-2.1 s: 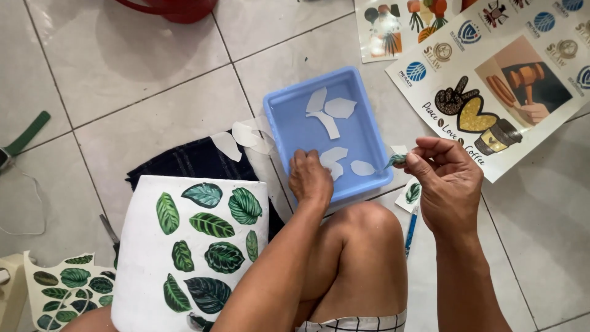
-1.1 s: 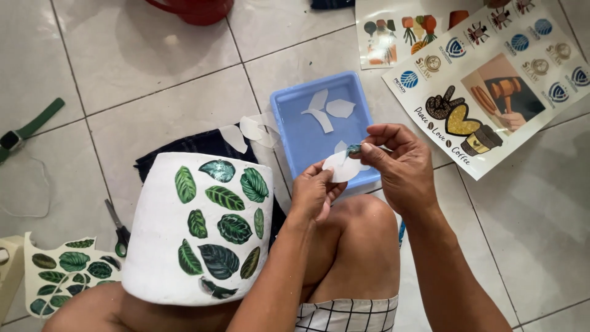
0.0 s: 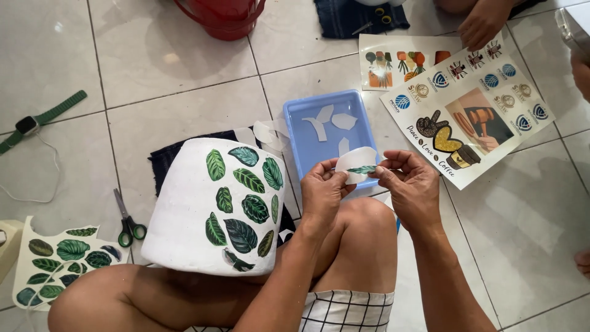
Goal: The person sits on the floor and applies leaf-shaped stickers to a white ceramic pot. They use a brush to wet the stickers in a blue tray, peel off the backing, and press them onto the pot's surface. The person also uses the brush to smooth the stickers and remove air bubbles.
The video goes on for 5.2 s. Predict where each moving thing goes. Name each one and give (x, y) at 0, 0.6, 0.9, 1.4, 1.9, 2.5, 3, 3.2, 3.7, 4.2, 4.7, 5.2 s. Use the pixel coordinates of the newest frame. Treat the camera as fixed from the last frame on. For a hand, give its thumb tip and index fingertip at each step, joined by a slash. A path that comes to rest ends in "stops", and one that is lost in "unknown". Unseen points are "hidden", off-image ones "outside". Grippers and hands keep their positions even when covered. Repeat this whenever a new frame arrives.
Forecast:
narrow green leaf decal: (362, 170) (357, 173) (346, 178) (329, 183) (316, 181) (312, 183) (313, 188) (308, 187) (342, 153) (355, 149) (352, 162) (346, 164)
oval white backing paper: (356, 164) (352, 176) (345, 181) (328, 186) (315, 186) (311, 188) (308, 192) (307, 191) (340, 157) (352, 153) (347, 163) (343, 167)
left hand: (346, 174)/(341, 162) (332, 177)/(335, 164) (321, 181)/(328, 165) (314, 188)/(307, 168) (295, 189)/(289, 171) (280, 182)/(277, 169) (296, 191)/(280, 169) (271, 179)/(277, 171) (317, 130)/(321, 126) (323, 137)/(325, 130) (338, 151)/(330, 128) (330, 146)/(321, 124)
right hand: (377, 169)/(385, 154) (396, 161)/(387, 155) (361, 181)/(362, 163) (344, 180)/(346, 174) (337, 183)/(336, 171) (339, 185)/(338, 173) (332, 191)/(332, 176) (334, 188)/(335, 175) (366, 159)/(365, 149) (376, 157)/(376, 150) (363, 161)/(360, 156) (354, 166)/(355, 167)

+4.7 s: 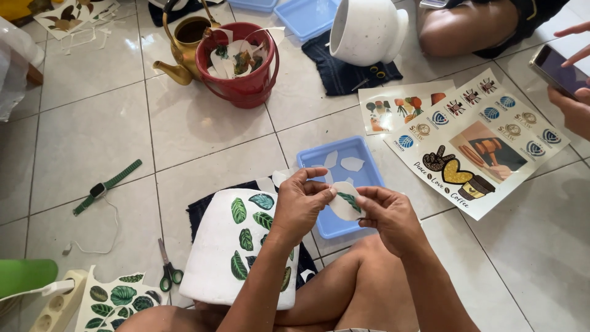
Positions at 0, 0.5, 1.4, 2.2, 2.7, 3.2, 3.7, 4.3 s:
narrow green leaf decal: (349, 200) (344, 202) (340, 207) (336, 220) (332, 220) (326, 220) (324, 227) (330, 232)
oval white backing paper: (346, 201) (342, 205) (338, 210) (330, 215) (328, 217) (323, 219) (322, 224) (325, 228)
left hand: (334, 191)/(326, 172) (326, 188)/(318, 170) (319, 191)/(312, 177) (325, 206)/(313, 186) (319, 210)/(306, 187) (305, 205)/(299, 186) (309, 209)/(299, 186) (304, 204)/(302, 186)
right hand: (360, 199)/(358, 194) (353, 204)/(355, 205) (349, 206)/(349, 208) (344, 218)/(341, 217) (341, 219)/(339, 219) (337, 222)/(335, 221) (342, 212)/(330, 215) (330, 217)/(331, 225)

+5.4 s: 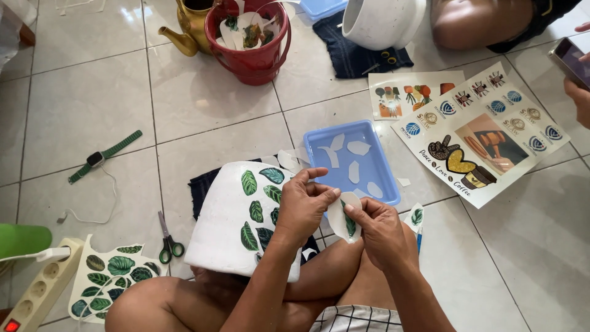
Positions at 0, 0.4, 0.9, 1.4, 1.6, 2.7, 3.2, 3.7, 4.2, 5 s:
narrow green leaf decal: (349, 219) (351, 224) (355, 226) (359, 228) (364, 225) (386, 197) (363, 204) (345, 214) (321, 222) (300, 224)
oval white backing paper: (345, 217) (346, 219) (349, 220) (353, 222) (359, 221) (385, 193) (361, 202) (344, 215) (321, 222) (300, 231)
left hand: (338, 192)/(326, 172) (342, 193)/(334, 173) (342, 190)/(337, 174) (335, 176)/(333, 170) (331, 166)/(340, 160) (375, 182)/(360, 167) (351, 210)/(342, 191) (331, 222)/(322, 202) (308, 234)/(301, 215) (295, 244)/(288, 221)
right hand: (350, 207)/(350, 216) (344, 199)/(342, 208) (345, 200)/(344, 206) (355, 201)/(353, 209) (365, 201)/(361, 210) (404, 184)/(397, 188) (372, 199)/(369, 197) (362, 204)/(356, 210) (328, 220)/(331, 214) (310, 228)/(310, 222)

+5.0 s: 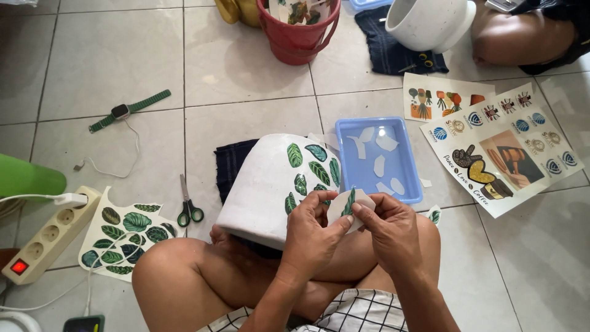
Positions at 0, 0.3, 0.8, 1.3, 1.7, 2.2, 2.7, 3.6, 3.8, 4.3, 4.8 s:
narrow green leaf decal: (349, 203) (349, 204) (348, 215) (306, 238) (307, 243) (302, 240) (305, 197) (283, 167) stops
oval white backing paper: (349, 209) (349, 209) (348, 220) (308, 245) (306, 248) (301, 249) (306, 199) (283, 166) (282, 166) (287, 158) (349, 102)
left hand: (347, 220)/(339, 198) (340, 232)/(336, 200) (298, 245)/(292, 213) (290, 254)/(291, 224) (286, 248)/(276, 219) (283, 232)/(285, 196) (288, 228)/(280, 197) (289, 202)/(288, 180) (293, 203)/(290, 182) stops
right hand: (358, 208)/(357, 203) (359, 204)/(357, 201) (358, 214)/(355, 209) (314, 236)/(313, 232) (319, 258)/(319, 246) (318, 260)/(317, 250) (322, 194)/(315, 187) (290, 154)/(281, 155) (289, 154)/(282, 155) (294, 142)/(287, 144) (363, 95)/(364, 89)

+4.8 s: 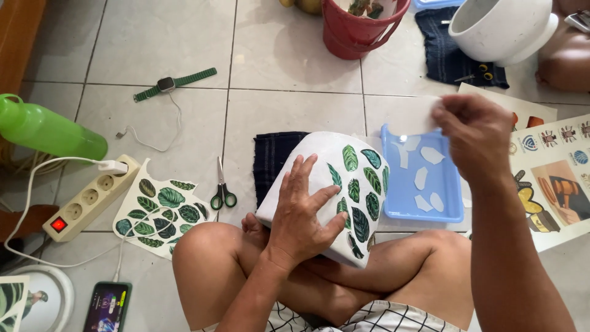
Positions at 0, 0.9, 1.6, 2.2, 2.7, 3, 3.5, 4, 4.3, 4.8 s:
oval white backing paper: (418, 113) (432, 218) (427, 218) stops
white pot with leaf decals: (323, 196) (332, 203) (333, 203) (331, 202) (334, 202) (332, 202) (332, 203) stops
left hand: (344, 217)/(339, 191) (342, 197)/(331, 167) (342, 204)/(333, 165) (341, 189)/(331, 164) (344, 194)/(345, 186) (338, 191)/(343, 176) (342, 206)/(347, 185) (341, 221)/(336, 203) (334, 218)/(329, 189) (338, 197)/(332, 185)
right hand: (436, 109)/(437, 103) (448, 221)/(449, 216) (444, 218)/(444, 215) (443, 218)/(443, 214) stops

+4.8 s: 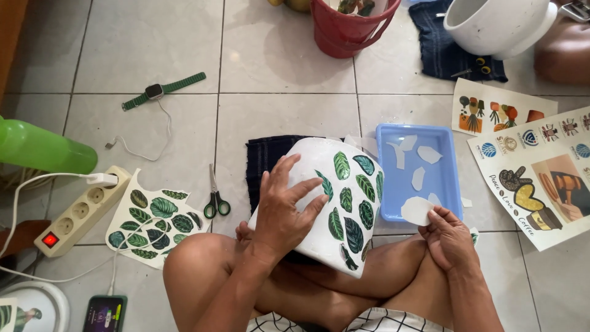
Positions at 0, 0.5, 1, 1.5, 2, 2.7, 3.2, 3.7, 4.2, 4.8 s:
oval white backing paper: (418, 210) (419, 210) (417, 210) (416, 210) (416, 210) (415, 210) (416, 211) (431, 166) (418, 146) (418, 146)
left hand: (327, 196)/(322, 183) (339, 188)/(323, 171) (332, 186)/(318, 165) (329, 179)/(312, 155) (329, 192)/(327, 174) (331, 186)/(320, 168) (283, 173)/(290, 170) (238, 190)/(231, 171) (235, 185)/(231, 176) (209, 190)/(205, 185)
right hand: (435, 212)/(434, 209) (434, 212)/(434, 209) (434, 212)/(434, 208) (433, 211)/(432, 208) (432, 212)/(432, 209) (432, 211)/(433, 208) (432, 213)/(432, 210) (448, 175)/(451, 172) (449, 166)/(445, 165) (458, 274)/(465, 276)

